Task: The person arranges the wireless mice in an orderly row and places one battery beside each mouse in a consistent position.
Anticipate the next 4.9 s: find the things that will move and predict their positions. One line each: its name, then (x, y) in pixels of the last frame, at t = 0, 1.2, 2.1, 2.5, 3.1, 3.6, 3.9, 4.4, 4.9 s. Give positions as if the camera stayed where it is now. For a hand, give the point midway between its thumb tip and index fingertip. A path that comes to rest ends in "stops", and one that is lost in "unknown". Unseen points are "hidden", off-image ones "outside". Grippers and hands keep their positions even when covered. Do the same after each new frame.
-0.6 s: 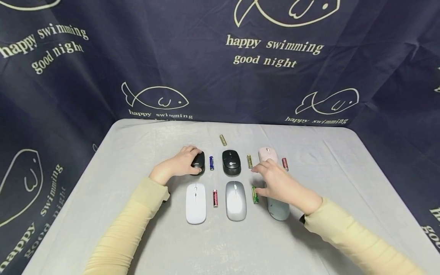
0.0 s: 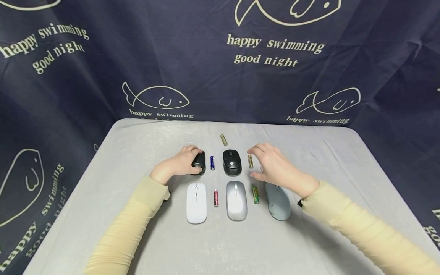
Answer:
right hand: (254, 163) (238, 136) (232, 134) (230, 135) (227, 139) (226, 140) (226, 141) (228, 142) (235, 139)

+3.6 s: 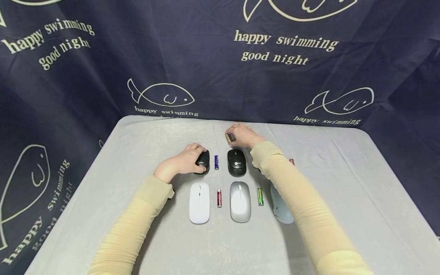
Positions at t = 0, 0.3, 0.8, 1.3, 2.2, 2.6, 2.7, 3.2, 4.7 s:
gold battery: (228, 138) (229, 138) (229, 139) (236, 137) (248, 134) (255, 136) (258, 136) (268, 143) (299, 186)
right hand: (232, 139) (232, 140) (233, 141) (241, 139) (251, 136) (259, 138) (262, 138) (273, 145) (304, 188)

